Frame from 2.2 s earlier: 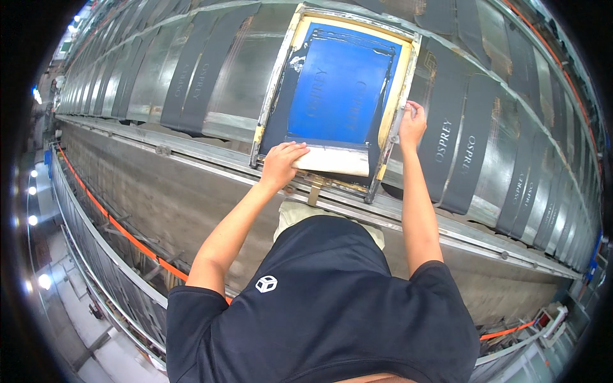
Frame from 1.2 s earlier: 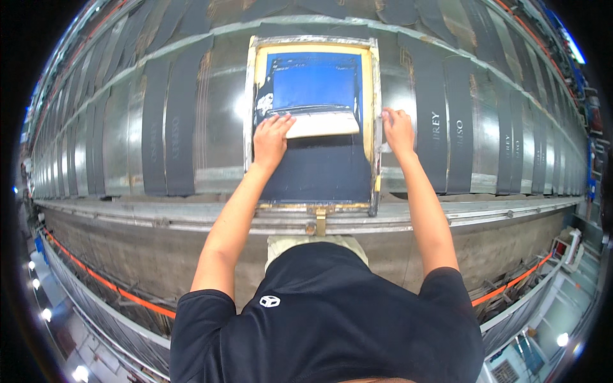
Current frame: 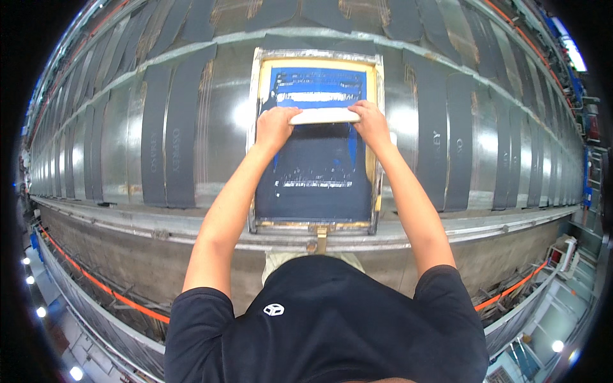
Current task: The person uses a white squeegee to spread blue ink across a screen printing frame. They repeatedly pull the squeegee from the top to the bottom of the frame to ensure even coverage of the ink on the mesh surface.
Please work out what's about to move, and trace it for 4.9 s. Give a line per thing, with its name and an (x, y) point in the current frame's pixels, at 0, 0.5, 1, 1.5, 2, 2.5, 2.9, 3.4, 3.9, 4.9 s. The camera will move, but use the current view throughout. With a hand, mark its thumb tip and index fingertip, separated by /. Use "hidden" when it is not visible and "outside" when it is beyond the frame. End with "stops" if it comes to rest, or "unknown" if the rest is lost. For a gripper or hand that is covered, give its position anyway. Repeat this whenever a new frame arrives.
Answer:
white squeegee: (325, 116) (323, 146) (321, 159) (327, 84) (317, 198) (325, 201) (261, 205) (186, 203) (183, 220) (180, 143)
screen printing frame with blue mesh: (317, 138) (317, 138) (317, 138) (317, 138) (317, 138) (318, 131) (257, 137) (177, 143) (185, 148) (188, 147)
left hand: (290, 122)/(301, 110) (291, 143)/(298, 139) (282, 163)/(294, 152) (292, 84)/(302, 78) (280, 202)/(293, 191) (289, 209)/(300, 196) (232, 216)/(236, 201) (162, 216)/(166, 202) (162, 228)/(166, 216) (160, 144)/(166, 138)
right hand: (355, 120)/(351, 108) (353, 151)/(351, 140) (356, 166)/(349, 149) (352, 87)/(351, 76) (346, 200)/(344, 188) (388, 120)/(389, 116) (330, 114)/(332, 111) (224, 129)/(226, 124) (228, 125)/(232, 122) (203, 145)/(197, 134)

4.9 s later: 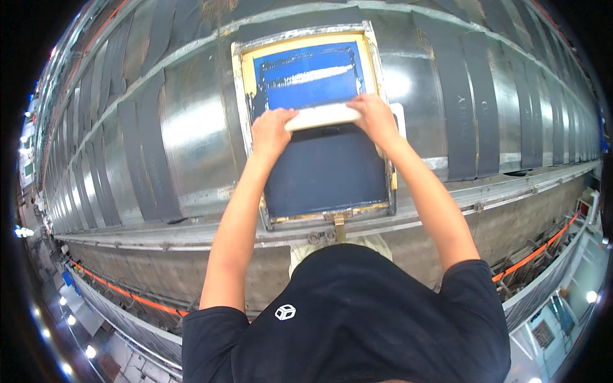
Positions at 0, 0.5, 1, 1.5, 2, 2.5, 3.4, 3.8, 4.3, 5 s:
white squeegee: (323, 117) (328, 172) (316, 75) (325, 187) (317, 98) (315, 64) (335, 188) (254, 201) (177, 215) (174, 226)
screen printing frame with blue mesh: (318, 124) (318, 124) (318, 124) (318, 124) (318, 124) (318, 124) (318, 117) (231, 139) (154, 165) (161, 168)
left hand: (286, 121)/(295, 112) (289, 185)/(302, 169) (281, 82)/(290, 72) (285, 199)/(296, 184) (282, 108)/(290, 94) (280, 75)/(286, 63) (300, 200)/(307, 184) (230, 218)/(229, 202) (163, 230)/(161, 218) (160, 236)/(160, 225)
right hand: (358, 118)/(350, 105) (366, 174)/(355, 159) (349, 74)/(345, 64) (356, 188)/(353, 177) (352, 99)/(346, 86) (346, 66)/(343, 54) (391, 88)/(391, 84) (293, 98)/(296, 93) (182, 147)/(184, 143) (188, 135)/(192, 132)

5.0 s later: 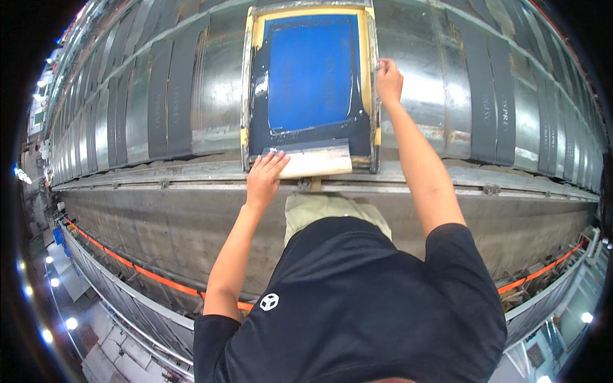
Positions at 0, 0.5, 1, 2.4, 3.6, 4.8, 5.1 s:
white squeegee: (311, 161) (316, 80) (318, 58) (315, 125) (314, 56) (271, 142) (187, 152)
screen printing frame with blue mesh: (310, 84) (310, 82) (307, 73) (307, 73) (307, 73) (261, 79) (174, 103)
left hand: (273, 175)/(287, 156) (279, 89)/(290, 74) (283, 60)/(294, 52) (278, 128)/(289, 119) (280, 62)/(288, 52) (240, 160)/(244, 139) (167, 168)/(169, 151)
right hand: (381, 62)/(379, 62) (381, 72)/(386, 69) (350, 62)/(346, 50) (352, 135)/(343, 117) (347, 63)/(343, 50) (337, 50)/(340, 49) (224, 76)/(228, 72)

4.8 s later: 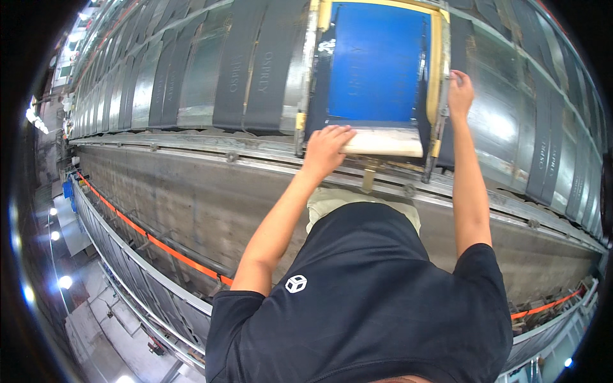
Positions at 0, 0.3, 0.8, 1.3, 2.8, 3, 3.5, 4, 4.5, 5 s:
white squeegee: (379, 142) (268, 128) (247, 131) (250, 129) (260, 64) (268, 34) (251, 107) (255, 78) (271, 40) (253, 129)
screen printing frame with blue mesh: (377, 75) (265, 70) (255, 73) (255, 76) (253, 71) stops
left hand: (338, 152)/(351, 131) (236, 140)/(245, 122) (215, 144)/(222, 128) (223, 135)/(231, 122) (232, 70)/(241, 59) (242, 42)/(251, 32) (222, 109)/(234, 99) (230, 83)/(237, 74) (247, 45)/(254, 38) (229, 130)/(237, 123)
right hand: (450, 73)/(451, 72) (335, 58)/(338, 55) (316, 59)/(319, 56) (320, 59)/(323, 56) (288, 67)/(282, 55) (292, 35)/(292, 28) (279, 110)/(275, 102) (283, 77)/(279, 71) (293, 42)/(292, 34) (274, 140)/(273, 124)

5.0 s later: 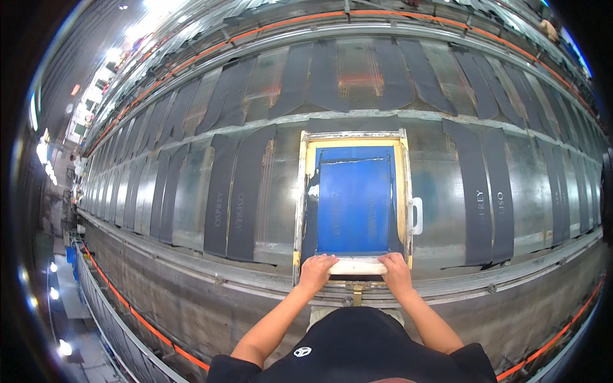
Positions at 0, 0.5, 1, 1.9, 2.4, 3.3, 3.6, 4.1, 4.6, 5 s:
white squeegee: (357, 265) (365, 264) (279, 259) (244, 271) (246, 206) (242, 252) (246, 192) (250, 211) (242, 229) (250, 163)
screen printing frame with blue mesh: (355, 207) (358, 205) (276, 207) (248, 213) (243, 210) stops
left hand: (327, 267)/(336, 260) (334, 270)/(343, 257) (256, 267)/(261, 256) (223, 277)/(229, 265) (225, 214)/(231, 202) (224, 252)/(230, 244) (227, 196)/(232, 188) (230, 210)/(234, 206) (223, 231)/(228, 222) (230, 170)/(236, 162)
right hand: (380, 274)/(379, 260) (420, 188)/(420, 185) (328, 189)/(332, 187) (295, 193)/(298, 189) (292, 204)/(300, 198) (265, 260)/(258, 246) (268, 195)/(264, 185) (271, 217)/(267, 205) (266, 235)/(259, 222) (266, 165)/(268, 157)

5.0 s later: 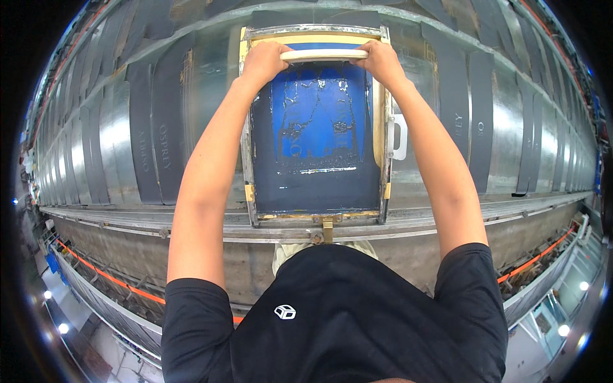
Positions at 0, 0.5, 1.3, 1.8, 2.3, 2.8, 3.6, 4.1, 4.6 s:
white squeegee: (324, 56) (329, 174) (306, 194) (178, 195) (176, 214) (163, 137) (170, 193) (161, 106) (166, 150)
screen printing frame with blue mesh: (317, 123) (317, 123) (293, 117) (163, 143) (168, 143) (161, 144) (156, 147) stops
left hand: (284, 63)/(294, 52) (290, 173)/(301, 164) (271, 207)/(277, 190) (160, 210)/(160, 195) (159, 225)/(160, 213) (145, 150)/(147, 138) (154, 198)/(158, 188) (143, 118)/(147, 107) (147, 152)/(151, 148)
right hand: (352, 61)/(354, 50) (363, 179)/(359, 165) (379, 92)/(380, 88) (208, 117)/(211, 113) (211, 114)/(215, 109) (208, 125)/(215, 112) (195, 198)/(185, 185) (183, 101)/(180, 91) (191, 150)/(185, 138)

